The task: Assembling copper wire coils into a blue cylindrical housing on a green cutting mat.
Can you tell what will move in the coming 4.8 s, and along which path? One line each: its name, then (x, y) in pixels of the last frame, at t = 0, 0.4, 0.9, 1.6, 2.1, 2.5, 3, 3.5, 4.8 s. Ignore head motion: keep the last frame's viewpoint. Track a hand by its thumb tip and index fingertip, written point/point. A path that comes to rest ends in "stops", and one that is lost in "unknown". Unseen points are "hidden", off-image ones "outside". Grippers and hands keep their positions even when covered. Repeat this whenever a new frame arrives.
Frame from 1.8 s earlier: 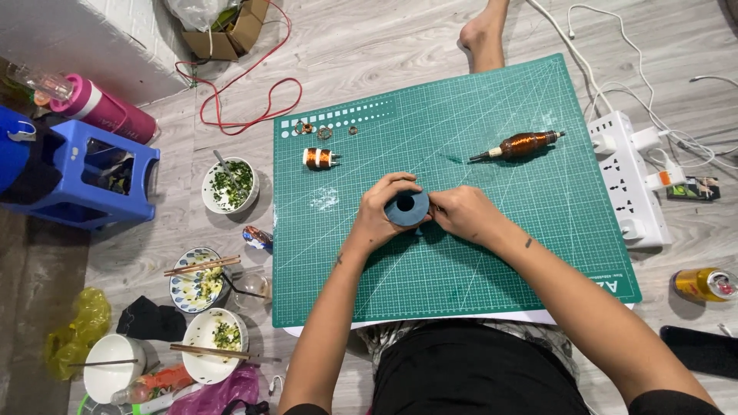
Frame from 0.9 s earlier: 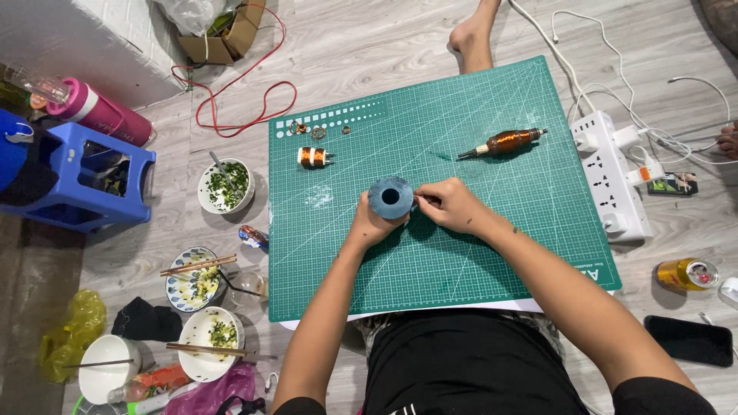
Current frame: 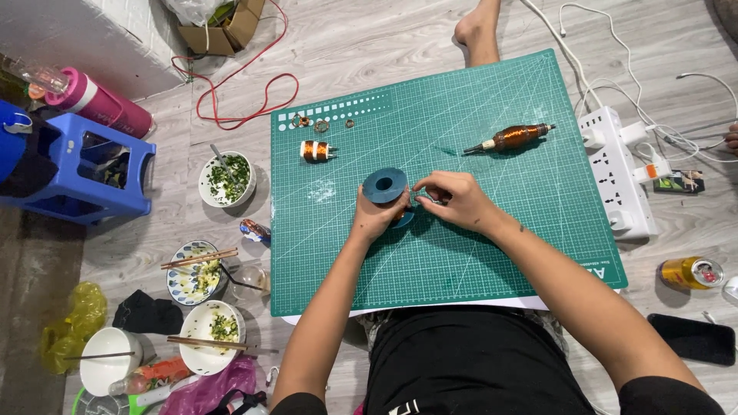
left hand: (412, 194)/(407, 196) (413, 193)/(408, 200) (414, 194)/(407, 194) (417, 196)/(403, 195) (402, 192)/(395, 195) (400, 188)/(389, 193) (411, 192)/(397, 188) (405, 193)/(393, 197) (411, 195)/(405, 196)
right hand: (419, 196)/(414, 189) (419, 195)/(415, 189) (421, 196)/(417, 189) (418, 194)/(414, 192) (418, 206)/(415, 204) (415, 197)/(415, 194) (415, 193)/(413, 192) (418, 189)/(414, 187) (422, 183)/(415, 182)

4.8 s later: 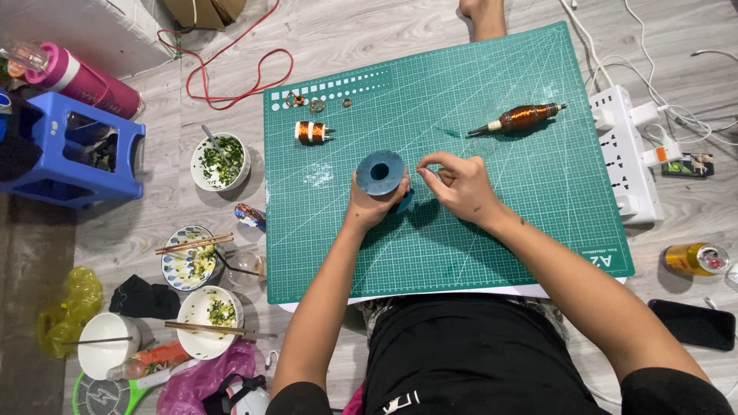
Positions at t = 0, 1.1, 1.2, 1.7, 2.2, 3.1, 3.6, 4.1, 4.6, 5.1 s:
blue spool of copper wire: (385, 182) (385, 182) (385, 182) (370, 179) (393, 183) (385, 174) (388, 182) (389, 184) (400, 196) (380, 165)
left hand: (411, 182)/(406, 182) (410, 174)/(398, 175) (411, 175)/(399, 173) (397, 174)/(386, 168) (412, 190)/(403, 175) (405, 181)/(397, 173) (411, 193)/(399, 164) (409, 197)/(396, 152) (388, 184)/(404, 162) (377, 156)/(368, 140)
right hand: (423, 169)/(417, 169) (416, 178)/(414, 179) (417, 179)/(413, 179) (425, 186)/(417, 184) (418, 184)/(414, 172) (417, 185)/(411, 171) (420, 177)/(420, 173) (421, 176)/(419, 171) (421, 168)/(409, 175) (401, 210)/(398, 211)

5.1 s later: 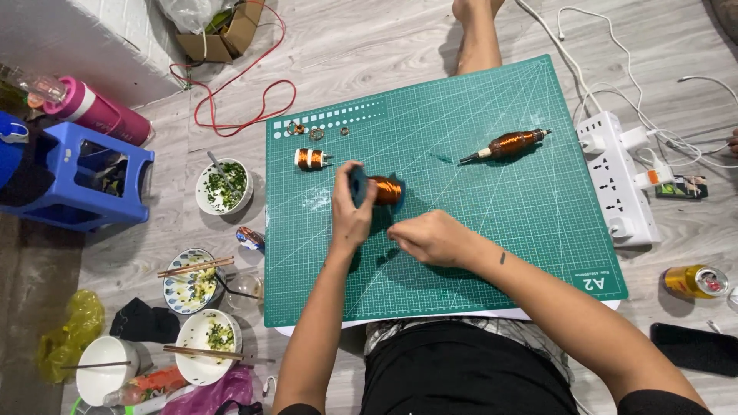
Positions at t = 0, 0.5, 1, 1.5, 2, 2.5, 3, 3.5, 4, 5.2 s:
blue spool of copper wire: (379, 191) (369, 197) (399, 216) (372, 189) (406, 225) (384, 189) (396, 197) (396, 198) (394, 195) (390, 196)
left hand: (376, 183)/(368, 167) (349, 182)/(369, 172) (402, 208)/(398, 189) (349, 177)/(371, 169) (406, 212)/(409, 195) (369, 174)/(370, 165) (409, 198)/(398, 166) (410, 217)/(401, 178) (415, 209)/(401, 194) (414, 204)/(407, 191)
right hand: (400, 234)/(396, 236) (404, 232)/(401, 230) (416, 208)/(412, 210) (402, 224)/(399, 224) (423, 198)/(416, 195) (405, 221)/(400, 220) (413, 210)/(421, 214) (423, 203)/(426, 204) (419, 200)/(426, 205) (422, 194)/(417, 192)

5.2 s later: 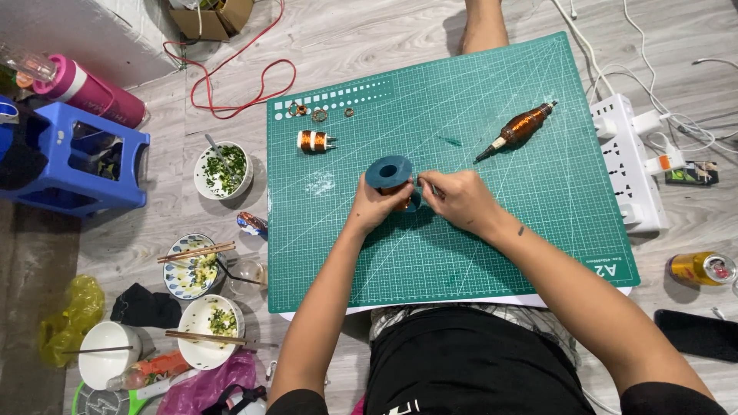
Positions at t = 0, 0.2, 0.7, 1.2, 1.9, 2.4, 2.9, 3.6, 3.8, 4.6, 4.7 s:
left hand: (418, 190)/(411, 178) (416, 189)/(409, 179) (416, 194)/(412, 187) (413, 186)/(407, 176) (418, 192)/(411, 177) (422, 194)/(411, 173) (421, 194)/(412, 175) (414, 190)/(411, 187) (413, 189)/(410, 188) (415, 195)/(395, 171) (417, 196)/(397, 170)

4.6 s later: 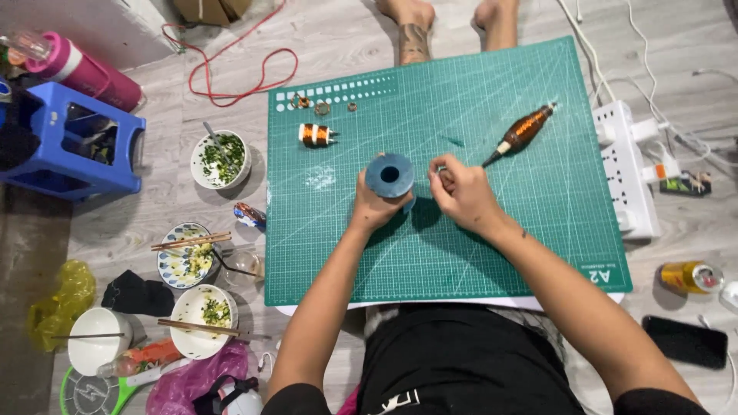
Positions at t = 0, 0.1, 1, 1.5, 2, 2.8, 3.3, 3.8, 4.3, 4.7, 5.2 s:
blue spool of copper wire: (391, 181) (390, 180) (404, 181) (408, 182) (396, 176) (396, 180) (400, 180) (412, 191) (397, 167) (402, 155) (413, 173)
left hand: (418, 193)/(399, 168) (420, 195)/(400, 168) (429, 191)/(409, 175) (434, 190)/(410, 175) (426, 184)/(400, 168) (422, 193)/(403, 171) (422, 189)/(407, 154) (425, 190)/(421, 155) (369, 155)/(397, 141) (404, 154)/(379, 137) (427, 188)/(404, 142)
right hand: (431, 179)/(430, 174) (427, 184)/(425, 175) (428, 192)/(429, 173) (430, 190)/(432, 166) (424, 193)/(424, 165) (426, 179)/(421, 180) (433, 172)/(425, 167) (434, 169)/(426, 163) (428, 185)/(430, 186) (416, 192)/(418, 192) (441, 166)/(435, 167)

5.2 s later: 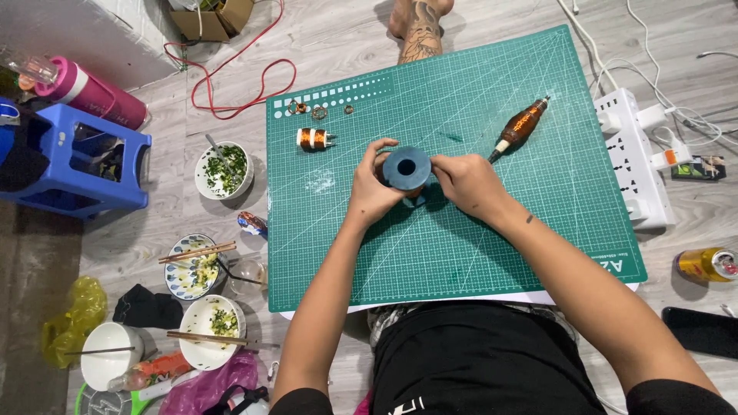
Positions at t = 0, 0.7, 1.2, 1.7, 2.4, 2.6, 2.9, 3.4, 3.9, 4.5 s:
blue spool of copper wire: (407, 174) (409, 170) (386, 176) (366, 169) (353, 177) (380, 182) (390, 182) (394, 188) (392, 189) (403, 204)
left hand: (422, 188)/(397, 143) (423, 188)/(416, 169) (408, 187)/(397, 168) (389, 171)/(376, 161) (381, 176)/(363, 159) (403, 184)/(398, 178) (416, 180)/(405, 162) (416, 178)/(397, 144) (409, 180)/(402, 147) (390, 184)/(403, 180)
right hand: (435, 165)/(428, 167) (433, 165)/(434, 167) (508, 118)/(476, 102) (535, 125)/(520, 103) (529, 118)/(510, 91) (438, 172)/(432, 150) (422, 179)/(420, 177) (431, 172)/(429, 169) (437, 164)/(431, 161) (434, 170)/(424, 169)

